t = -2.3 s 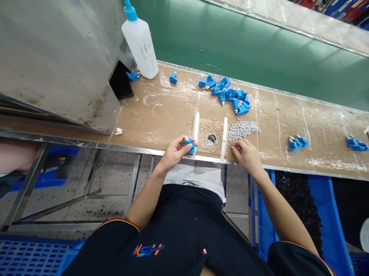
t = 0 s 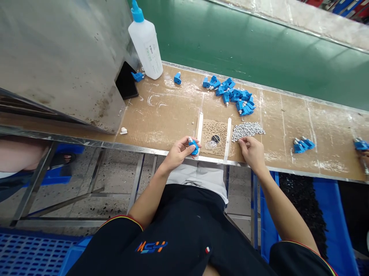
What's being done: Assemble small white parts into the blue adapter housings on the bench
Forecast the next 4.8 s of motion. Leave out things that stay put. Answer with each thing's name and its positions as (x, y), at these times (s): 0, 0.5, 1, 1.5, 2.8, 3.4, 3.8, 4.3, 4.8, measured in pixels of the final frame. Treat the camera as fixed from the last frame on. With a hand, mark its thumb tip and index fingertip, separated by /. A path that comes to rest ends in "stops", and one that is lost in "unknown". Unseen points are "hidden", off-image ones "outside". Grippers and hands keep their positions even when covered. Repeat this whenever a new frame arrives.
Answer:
blue adapter housing: (194, 147) (194, 148) (194, 147) (194, 147) (200, 157) (201, 159) (201, 161) (197, 153) (249, 140)
left hand: (198, 146)/(197, 145) (197, 146)/(197, 145) (198, 147)/(197, 145) (197, 147)/(198, 143) (205, 161)/(199, 153) (206, 163)/(204, 157) (203, 166)/(202, 159) (204, 157)/(201, 151) (206, 114)/(205, 111)
right hand: (239, 139)/(238, 144) (236, 145)/(241, 148) (230, 148)/(231, 151) (229, 146)/(229, 149) (205, 155)/(205, 158) (206, 157)/(205, 162) (204, 162)/(203, 162) (200, 159)/(197, 155) (250, 143)/(250, 140)

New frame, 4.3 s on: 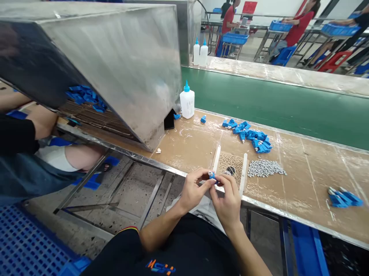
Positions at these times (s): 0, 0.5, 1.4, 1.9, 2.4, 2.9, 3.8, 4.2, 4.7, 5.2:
blue adapter housing: (212, 176) (264, 176) hidden hidden hidden hidden hidden hidden hidden hidden
blue adapter housing: (204, 120) (204, 120) (197, 153) (197, 167) (201, 170) (200, 168) (204, 174) (208, 178) (205, 176) (204, 173)
small white part: hidden hidden hidden hidden hidden hidden (225, 177) (230, 177) (236, 178) (231, 175)
left hand: (218, 181)/(216, 176) (223, 147)/(222, 144) (203, 153)/(201, 148) (199, 168)/(199, 164) (205, 169)/(203, 167) (203, 168)/(202, 165) (206, 176)/(205, 172) (211, 179)/(207, 175) (208, 176)/(204, 174) (206, 174)/(203, 172)
right hand: (214, 183)/(213, 178) (265, 178)/(265, 176) (265, 177)/(263, 179) (254, 181)/(262, 186) (247, 182)/(247, 187) (246, 182)/(248, 187) (226, 177)/(225, 180) (228, 177)/(229, 184) (234, 177)/(237, 184) (233, 174)/(234, 179)

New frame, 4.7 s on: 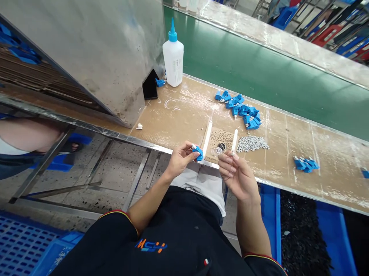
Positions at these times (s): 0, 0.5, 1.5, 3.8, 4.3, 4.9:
small white part: (233, 155) (223, 151) (211, 154) hidden hidden hidden
left hand: (202, 153)/(195, 151) (199, 151)/(194, 149) (205, 159)/(199, 152) (203, 152)/(207, 144) (201, 157)/(203, 146) (205, 159)/(206, 152)
right hand: (232, 153)/(232, 160) (225, 150)/(225, 154) (213, 155)/(212, 158) unknown

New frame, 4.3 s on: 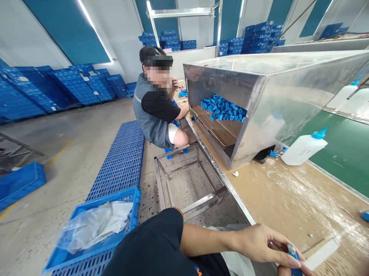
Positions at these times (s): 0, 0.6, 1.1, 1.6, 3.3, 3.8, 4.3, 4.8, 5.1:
blue adapter housing: (295, 259) (301, 267) hidden hidden hidden hidden hidden hidden hidden
blue adapter housing: outside outside outside (360, 215) (279, 231) (276, 226) (268, 244) (267, 236) (263, 234)
left hand: outside/(305, 261) outside/(311, 275) (360, 236)/outside (359, 220)/(366, 224) (287, 245)/(283, 230) (283, 239)/(281, 224) (281, 262)/(274, 247) (280, 249)/(272, 239) (276, 246)/(268, 237)

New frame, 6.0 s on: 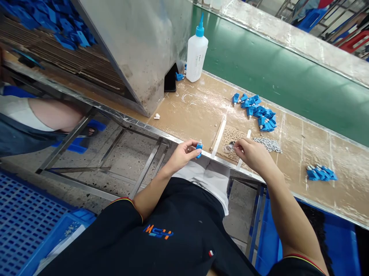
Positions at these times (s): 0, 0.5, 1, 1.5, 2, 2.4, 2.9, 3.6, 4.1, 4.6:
blue adapter housing: (199, 150) (199, 150) (201, 151) (211, 154) (210, 154) (208, 156) (218, 150) (304, 172) hidden hidden
blue adapter housing: (236, 98) (236, 98) (236, 98) (236, 98) (236, 98) (236, 98) (236, 98) (245, 99) (203, 118) (191, 151)
left hand: (205, 152)/(201, 149) (205, 153)/(201, 150) (205, 152)/(201, 148) (215, 156)/(209, 150) (214, 157)/(211, 153) (211, 160)/(211, 156) (221, 151)/(221, 147) (234, 103)/(243, 103) (208, 120)/(203, 115) (198, 150)/(193, 149)
right hand: (236, 147)/(236, 152) (232, 146)/(233, 151) (246, 147)/(247, 153) (217, 153)/(216, 156) (215, 153)/(214, 158) (213, 157)/(212, 160) (218, 154)/(224, 143) (304, 172)/(309, 167) (266, 159)/(265, 160) (266, 157)/(265, 158)

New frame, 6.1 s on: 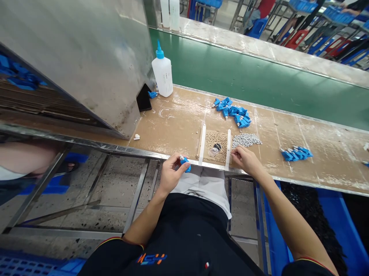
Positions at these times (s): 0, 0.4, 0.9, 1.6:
blue adapter housing: (186, 163) (180, 163) (181, 164) (193, 165)
left hand: (190, 162)/(188, 161) (184, 161)/(184, 160) (186, 161)/(185, 158) (197, 166)/(194, 162)
right hand: (231, 154)/(232, 157) (216, 148)/(217, 152) (215, 148)/(216, 152) (198, 163)/(197, 166)

